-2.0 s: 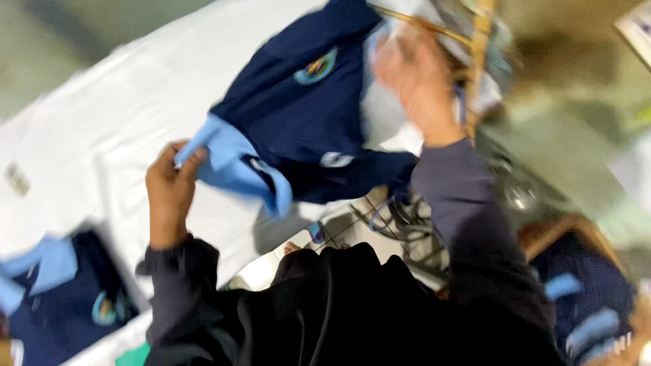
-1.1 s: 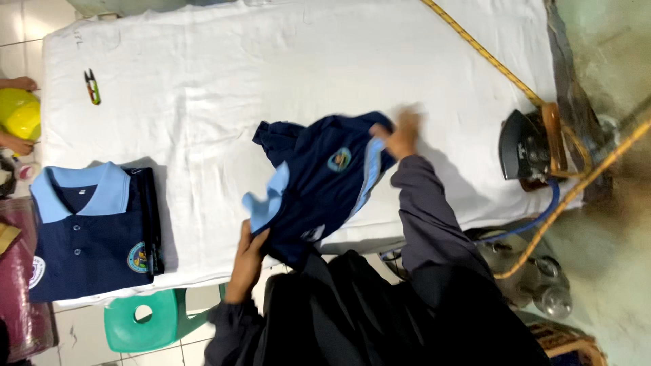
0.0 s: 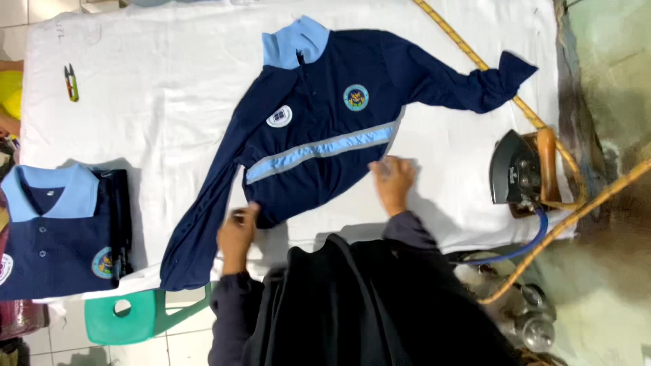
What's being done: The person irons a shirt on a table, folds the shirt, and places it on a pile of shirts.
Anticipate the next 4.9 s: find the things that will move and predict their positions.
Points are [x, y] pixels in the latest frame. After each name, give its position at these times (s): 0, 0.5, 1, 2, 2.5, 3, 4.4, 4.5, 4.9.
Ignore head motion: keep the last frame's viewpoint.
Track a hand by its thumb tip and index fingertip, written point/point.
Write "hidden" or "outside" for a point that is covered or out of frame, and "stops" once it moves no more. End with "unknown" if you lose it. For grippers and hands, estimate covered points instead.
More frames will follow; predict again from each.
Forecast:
navy long-sleeved polo shirt with light blue collar: [320, 127] [321, 130] [327, 147] [322, 160] [318, 170] [315, 175] [317, 168] [316, 168] [317, 175]
left hand: [258, 204]/[246, 211] [231, 195]/[232, 197] [205, 206]/[180, 198] [243, 244]/[234, 246] [231, 255]/[221, 258] [230, 281]/[219, 284] [221, 177]/[208, 187] [222, 176]/[207, 185] [236, 175]/[213, 167]
right hand: [372, 167]/[384, 162] [407, 145]/[413, 143] [400, 197]/[412, 196] [414, 221]/[417, 218] [425, 279]/[426, 276] [419, 288]/[423, 272] [389, 175]/[394, 151] stops

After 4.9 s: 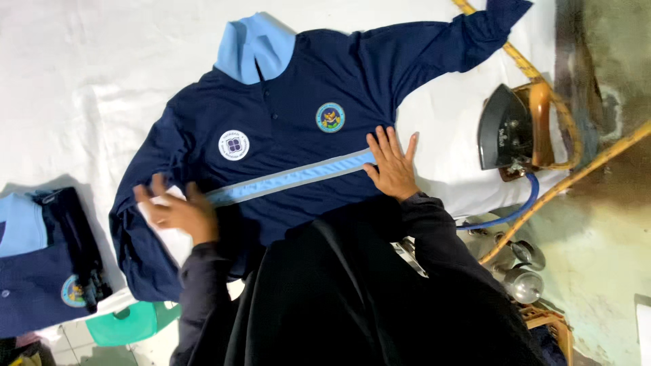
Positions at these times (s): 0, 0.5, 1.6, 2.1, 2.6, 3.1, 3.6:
black steam iron with wooden handle: [511, 128] [511, 128] [379, 170] [288, 190] [225, 199] [382, 151] [403, 170]
left hand: [197, 180]/[167, 178] [361, 194]/[363, 158] [196, 194]/[186, 202] [184, 201]/[179, 205] [125, 225]/[140, 212] [181, 214]/[161, 206] [189, 247]/[180, 241]
right hand: [362, 164]/[367, 134] [411, 154]/[414, 134] [391, 178]/[377, 159] [288, 204]/[272, 187] [219, 206]/[212, 202] [395, 157]/[395, 150] [416, 178]/[416, 165]

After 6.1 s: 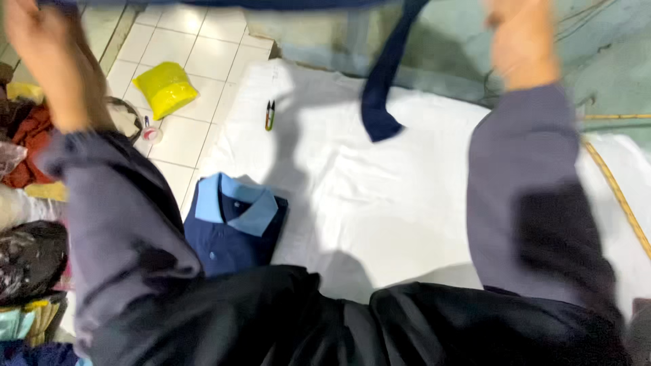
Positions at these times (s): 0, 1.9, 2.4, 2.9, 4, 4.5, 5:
navy long-sleeved polo shirt with light blue collar: [346, 4] hidden hidden [285, 106] stops
navy long-sleeved polo shirt with light blue collar: hidden outside outside outside [449, 265] [413, 266] [421, 199]
right hand: [466, 25]/[473, 23] outside outside outside [431, 349]/[424, 335] [486, 324]/[486, 307] outside

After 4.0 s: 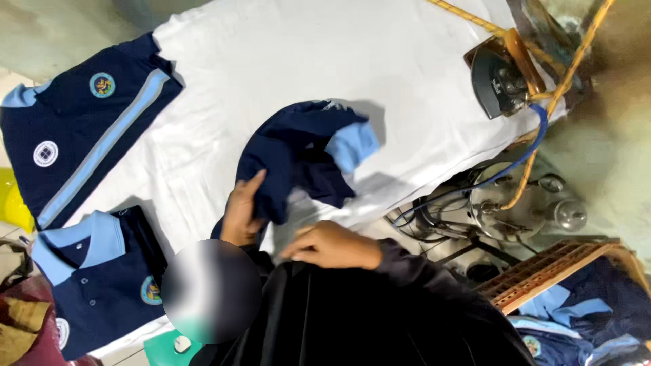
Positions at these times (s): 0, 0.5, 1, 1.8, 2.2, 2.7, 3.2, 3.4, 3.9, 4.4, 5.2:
navy long-sleeved polo shirt with light blue collar: [295, 158] [266, 182] [253, 121] [293, 122] [304, 155] [295, 161] [298, 152] [302, 150] [294, 147] [300, 145] [302, 146]
left hand: [255, 173]/[263, 172] [183, 225]/[171, 218] unknown
right hand: [296, 237]/[288, 231] [358, 178]/[351, 165] [486, 33]/[500, 17] [413, 177]/[421, 182] [423, 226]/[423, 226] [421, 211]/[421, 212] [394, 123]/[396, 127] [379, 113]/[391, 118] [357, 116]/[365, 95] [360, 129]/[364, 101] [377, 107]/[382, 101]

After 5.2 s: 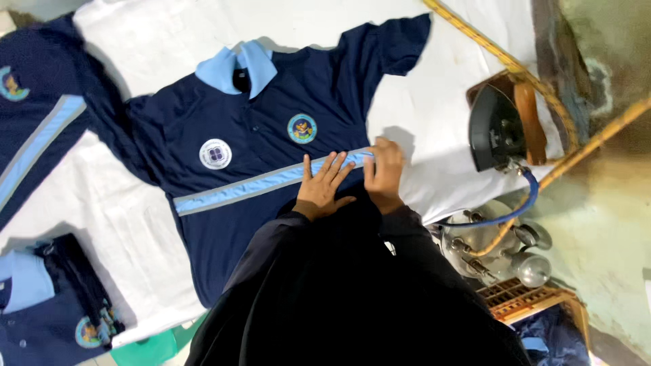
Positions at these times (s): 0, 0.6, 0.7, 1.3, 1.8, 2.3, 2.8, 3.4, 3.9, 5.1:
black steam iron with wooden handle: [501, 127] [501, 127] [501, 127] [501, 127] [501, 127] [504, 124] [447, 153] [315, 179] [219, 203] [442, 162]
left hand: [354, 200]/[354, 162] [172, 202]/[159, 211] [167, 200]/[151, 209] [354, 191]/[350, 153] [351, 194]/[353, 158] [353, 193]/[351, 159] [186, 210]/[161, 213] [167, 204]/[163, 212] [143, 211]/[150, 209] [176, 245]/[162, 243]
right hand: [361, 156]/[367, 148] [341, 175]/[351, 142] [341, 175]/[351, 141] [370, 145]/[375, 133] [354, 161]/[359, 139] [510, 127]/[552, 107] [451, 155]/[463, 109] [314, 191]/[303, 175] [207, 213]/[194, 201] [444, 167]/[463, 128]

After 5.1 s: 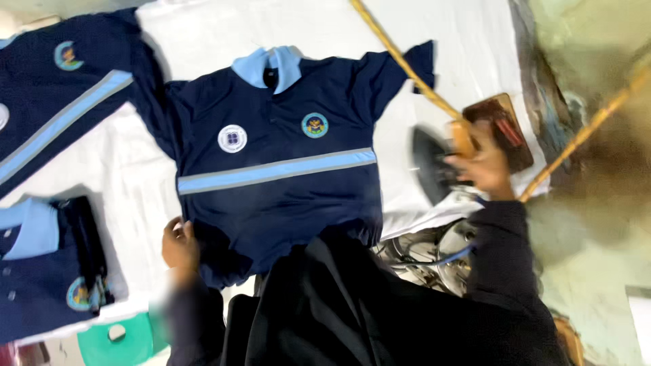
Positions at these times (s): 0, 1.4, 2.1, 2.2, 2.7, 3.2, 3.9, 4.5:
navy long-sleeved polo shirt with light blue collar: [278, 173] [297, 219] [300, 222] [300, 223] [305, 214] [304, 214] [299, 214] [307, 217]
black steam iron with wooden handle: [444, 163] [489, 141] stops
left hand: [187, 218]/[174, 216] [199, 214]/[197, 213] [252, 151]/[259, 155] [248, 150]/[256, 156] [273, 130]/[271, 127] [279, 131]/[289, 123] [236, 133]/[242, 133] [274, 149]/[262, 137]
right hand: [446, 160]/[463, 129] [292, 162]/[300, 158] [266, 188]/[267, 183] [269, 165]/[276, 155] [317, 148]/[321, 143] [339, 164]/[341, 154] [298, 137]/[301, 134] [278, 199]/[283, 199]

